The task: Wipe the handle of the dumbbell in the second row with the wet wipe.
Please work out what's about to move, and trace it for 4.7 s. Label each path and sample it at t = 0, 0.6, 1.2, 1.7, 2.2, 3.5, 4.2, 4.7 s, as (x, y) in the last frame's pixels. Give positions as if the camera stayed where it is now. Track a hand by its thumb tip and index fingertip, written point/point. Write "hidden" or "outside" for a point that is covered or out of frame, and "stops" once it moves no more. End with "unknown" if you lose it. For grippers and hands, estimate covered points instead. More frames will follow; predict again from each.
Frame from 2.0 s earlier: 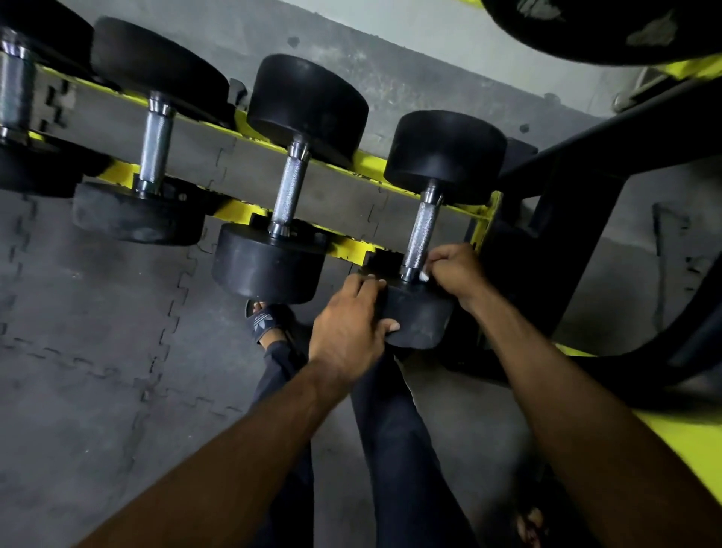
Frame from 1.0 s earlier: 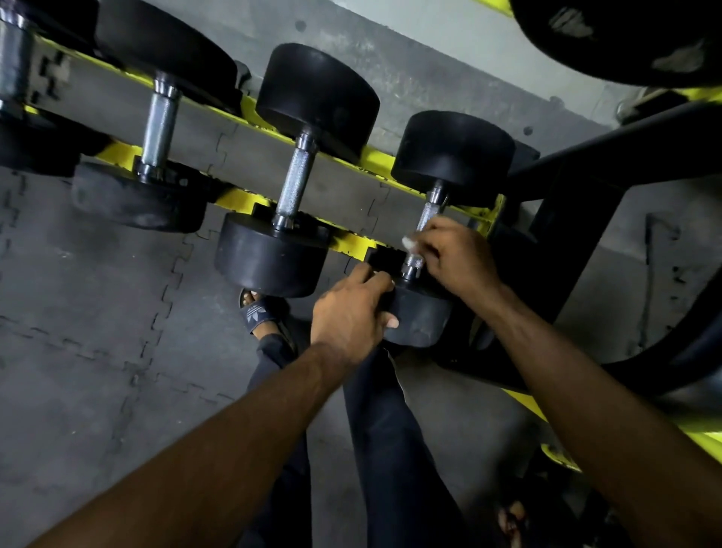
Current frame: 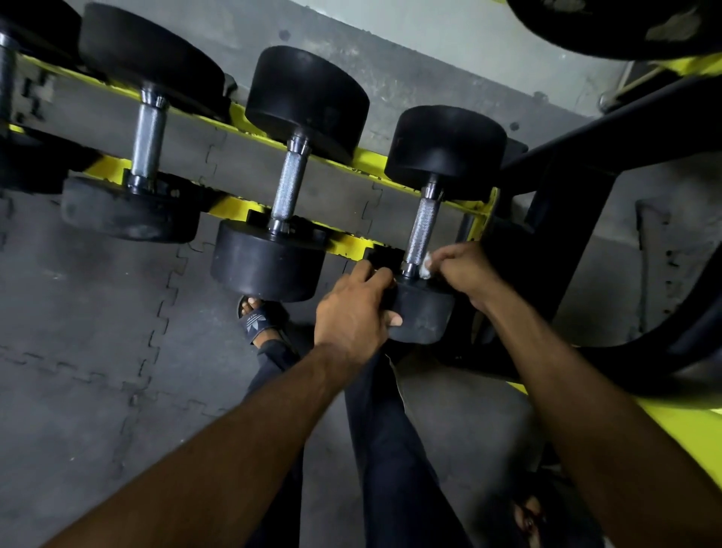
white wet wipe: (426, 267) (408, 221) (396, 259) (440, 222) (434, 237) (441, 225) (410, 194) (416, 222)
right hand: (426, 266)/(425, 264) (411, 222)/(411, 221) (398, 255)/(401, 249) (438, 222)/(436, 222) (439, 208)/(438, 203) (440, 221)/(432, 228) (426, 206)/(420, 194) (421, 227)/(419, 223)

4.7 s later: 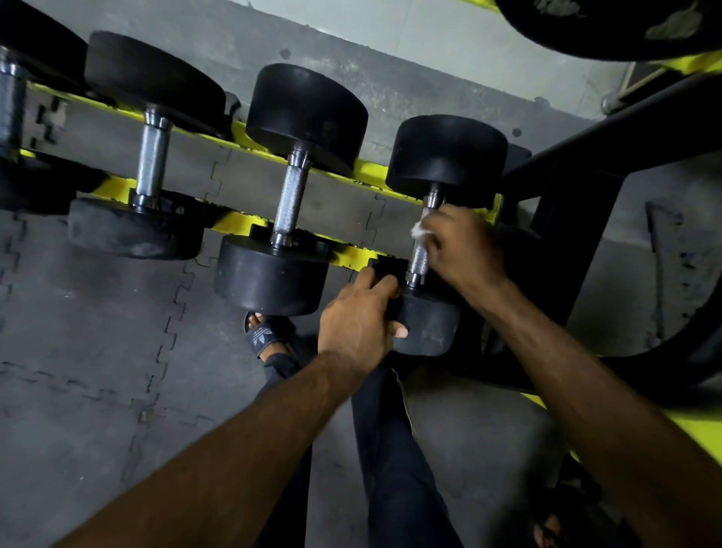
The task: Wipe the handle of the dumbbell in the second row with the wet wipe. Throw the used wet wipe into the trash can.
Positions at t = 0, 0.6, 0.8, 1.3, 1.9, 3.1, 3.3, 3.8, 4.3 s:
white wet wipe: (419, 232) (435, 263) (441, 233) (438, 247) (434, 266) (399, 261) (434, 248) (432, 286) outside
left hand: (402, 329)/(391, 296) (400, 326)/(391, 296) (402, 326)/(390, 295) (401, 324)/(392, 293) (405, 324)/(391, 296) (408, 325)/(392, 292) (403, 324)/(393, 292) (344, 345)/(332, 326) outside
right hand: (424, 237)/(422, 233) (437, 260)/(432, 254) (444, 227)/(445, 218) (423, 218)/(414, 214) (432, 270)/(438, 275) (410, 269)/(407, 265) (436, 251)/(440, 254) (431, 290)/(431, 262) outside

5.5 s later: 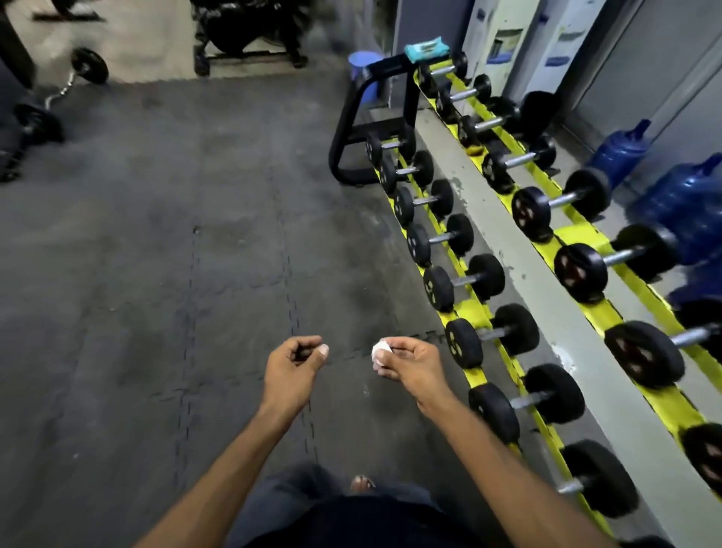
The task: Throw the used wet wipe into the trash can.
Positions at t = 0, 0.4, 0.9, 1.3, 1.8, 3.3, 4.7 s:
white wet wipe: (380, 353) (324, 236) (280, 142) (270, 79) (253, 34) outside outside
left hand: (323, 349)/(321, 343) (278, 238)/(276, 233) (248, 145)/(247, 140) (239, 80)/(238, 77) (226, 37)/(226, 36) outside outside
right hand: (376, 355)/(378, 349) (322, 237)/(322, 234) (279, 145)/(278, 140) (270, 80)/(268, 78) (252, 33)/(252, 33) outside outside

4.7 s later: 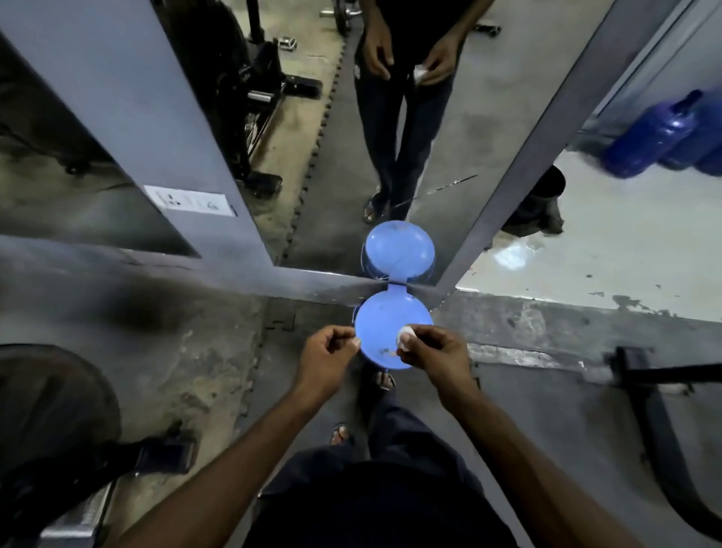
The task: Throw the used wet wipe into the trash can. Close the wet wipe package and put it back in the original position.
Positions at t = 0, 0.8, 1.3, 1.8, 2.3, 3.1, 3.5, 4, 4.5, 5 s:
white wet wipe: (405, 337) (405, 327) (424, 320) (435, 329) (425, 321) hidden hidden hidden hidden hidden
blue trash can lid: (393, 328) (393, 328) (393, 328) (393, 328) (393, 328) (393, 328) (393, 328) (405, 288) (402, 300) (397, 322)
left hand: (356, 342)/(356, 335) (356, 328)/(354, 321) (370, 321)/(369, 314) (377, 317)/(376, 312) (367, 307)/(365, 302) (374, 314)/(374, 308) (373, 327)/(373, 322) (379, 297)/(379, 292) (372, 295)/(372, 291) (376, 320)/(375, 315)
right hand: (405, 336)/(403, 336) (403, 326)/(403, 323) (422, 320)/(421, 319) (435, 327)/(433, 327) (425, 319)/(425, 322) (433, 315)/(432, 317) (430, 324)/(429, 326) (406, 298)/(412, 286) (404, 305)/(410, 285) (420, 330)/(430, 317)

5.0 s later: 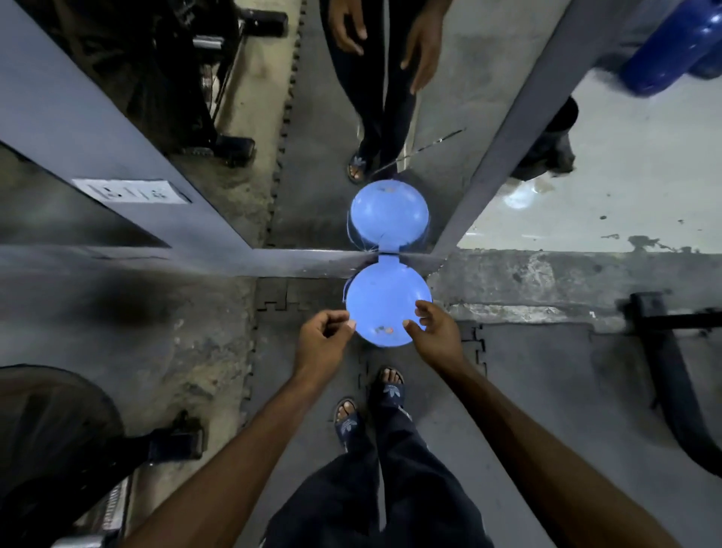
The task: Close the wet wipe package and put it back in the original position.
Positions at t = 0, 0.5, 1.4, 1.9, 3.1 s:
left hand: (351, 323)/(349, 316) (499, 382)/(501, 379) outside outside outside
right hand: (406, 323)/(417, 305) (572, 418)/(568, 408) outside outside outside

